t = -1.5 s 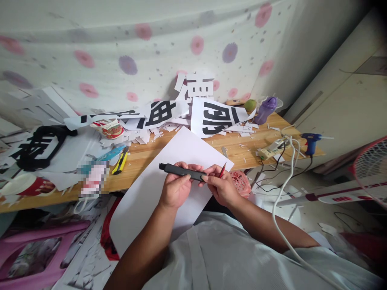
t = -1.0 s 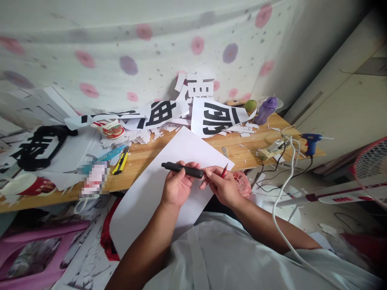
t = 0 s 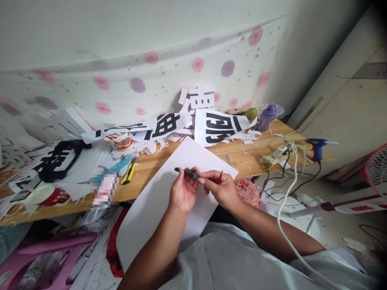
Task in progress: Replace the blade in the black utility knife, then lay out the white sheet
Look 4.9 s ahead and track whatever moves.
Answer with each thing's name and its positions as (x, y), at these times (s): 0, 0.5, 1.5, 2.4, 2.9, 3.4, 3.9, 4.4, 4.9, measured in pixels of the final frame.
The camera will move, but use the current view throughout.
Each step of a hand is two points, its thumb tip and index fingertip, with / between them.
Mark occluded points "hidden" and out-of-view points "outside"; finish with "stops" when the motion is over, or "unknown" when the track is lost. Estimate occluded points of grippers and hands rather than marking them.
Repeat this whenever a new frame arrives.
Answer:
black utility knife: (188, 173) (190, 170) (189, 170) (189, 170) (189, 170) (187, 170) (183, 166) stops
red pencil: (220, 179) (220, 175) (223, 171) (221, 170) (221, 170) (221, 171) (219, 173) (216, 175) (219, 178)
left hand: (182, 170)/(188, 170) (184, 166)/(188, 168) (185, 165)/(190, 166) (184, 165)/(189, 167) (185, 164)/(190, 167) (185, 163)/(190, 167) (184, 159)/(186, 164) (181, 160)/(184, 165) (180, 164)/(186, 164)
right hand: (199, 181)/(200, 177) (198, 175)/(199, 173) (201, 173)/(202, 172) (200, 173)/(203, 174) (200, 174)/(204, 174) (201, 171)/(203, 173) (198, 174)/(200, 176) (196, 174)/(199, 175) (200, 175)/(204, 174)

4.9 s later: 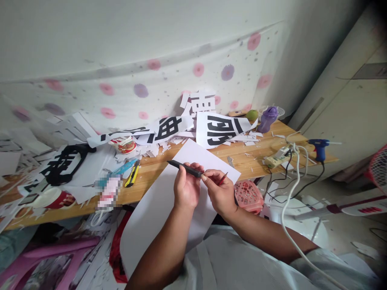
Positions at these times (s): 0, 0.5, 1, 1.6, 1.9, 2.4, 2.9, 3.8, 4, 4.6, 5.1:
red pencil: (222, 179) (222, 177) (221, 174) (220, 174) (218, 173) (217, 175) (215, 175) (214, 177) stops
left hand: (183, 166)/(189, 166) (184, 166)/(190, 165) (186, 167)/(191, 165) (187, 168)/(192, 168) (189, 169)/(192, 168) (189, 169)/(191, 169) (188, 169)/(190, 169) (191, 169)/(191, 169) (192, 169)/(192, 169) (189, 170)/(190, 170) (190, 172)/(190, 173)

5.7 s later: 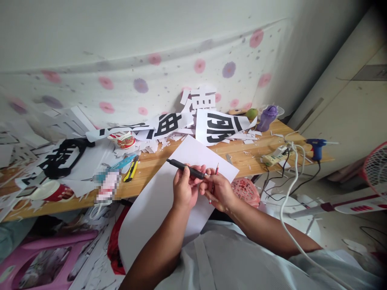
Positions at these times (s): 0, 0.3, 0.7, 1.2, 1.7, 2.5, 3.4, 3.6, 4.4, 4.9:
black utility knife: (185, 168) (186, 169) (187, 168) (189, 166) (190, 165) (187, 165) (181, 167) (181, 167) (182, 167) (197, 180)
red pencil: (216, 174) (215, 174) (214, 175) (213, 179) (213, 181) (214, 180) (220, 174) (220, 174) (217, 175) (229, 167)
left hand: (189, 166)/(191, 167) (189, 167)/(190, 167) (190, 166)/(192, 166) (191, 164)/(194, 164) (193, 164)/(195, 164) (196, 166)/(193, 165) (194, 164)/(190, 165) (194, 164)/(190, 165) (196, 164)/(191, 166) (177, 174)/(189, 176)
right hand: (205, 176)/(208, 175) (204, 177)/(208, 176) (205, 180)/(203, 176) (205, 180)/(202, 177) (206, 181)/(200, 176) (206, 178)/(204, 174) (202, 172)/(203, 174) (202, 172)/(203, 174) (200, 175)/(202, 174) (214, 168)/(213, 168)

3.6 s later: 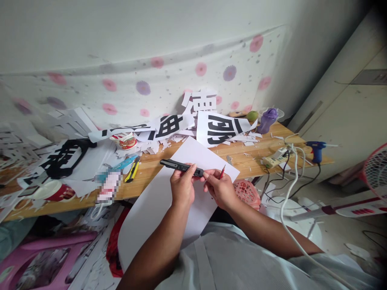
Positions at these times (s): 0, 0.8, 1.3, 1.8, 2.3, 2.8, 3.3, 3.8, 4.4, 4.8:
black utility knife: (182, 168) (183, 168) (198, 181) (200, 190) (202, 184) (199, 193) (201, 205) (201, 204) (204, 199) (209, 196)
red pencil: (221, 175) (218, 175) (230, 167) (222, 172) (220, 175) (245, 148) (243, 152) (241, 156) stops
silver utility knife blade: (229, 160) (229, 160) (229, 160) (229, 160) (229, 160) (229, 160) (229, 160) (236, 165) (245, 153) (234, 151)
left hand: (196, 165)/(191, 166) (197, 165)/(192, 167) (178, 175)/(190, 177) (205, 194)/(204, 198) (207, 185)/(209, 189) (206, 192)/(209, 188) (209, 193)/(210, 197) (209, 192)/(209, 196) (213, 192)/(213, 195) (214, 196)/(218, 193)
right hand: (203, 173)/(203, 175) (201, 176)/(203, 175) (215, 169)/(214, 169) (208, 174)/(210, 175) (208, 183)/(206, 176) (241, 157)/(241, 147) (235, 167)/(230, 158) (242, 179)/(237, 174) (250, 162)/(251, 165) (235, 169)/(237, 164)

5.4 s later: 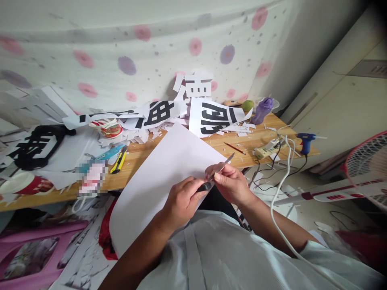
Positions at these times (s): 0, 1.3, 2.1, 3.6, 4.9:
silver utility knife blade: (224, 165) (223, 166) (224, 165) (218, 166) (211, 167)
left hand: (204, 191)/(210, 183) (205, 192)/(210, 184) (203, 190)/(209, 181) (202, 186)/(206, 185) (202, 189)/(204, 193)
right hand: (216, 177)/(216, 178) (215, 179)/(215, 181) (213, 176)/(214, 179) (208, 177)/(207, 178) (208, 176)/(209, 181)

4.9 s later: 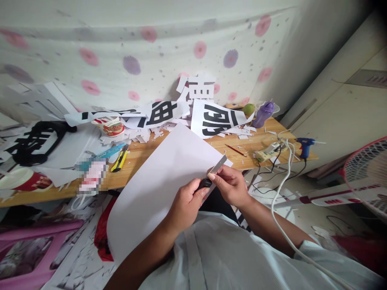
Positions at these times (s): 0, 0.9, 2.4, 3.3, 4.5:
black utility knife: (200, 187) (200, 187) (197, 186) (195, 193) (202, 192)
silver utility knife blade: (218, 167) (219, 167) (224, 161) (233, 149) (234, 153)
left hand: (205, 189)/(207, 194) (204, 187)/(204, 194) (203, 182)/(206, 180) (209, 177)/(209, 181) (210, 183)/(212, 186)
right hand: (211, 176)/(213, 181) (211, 174)/(213, 181) (217, 167)/(216, 169) (233, 147)/(230, 146) (218, 168)/(216, 172)

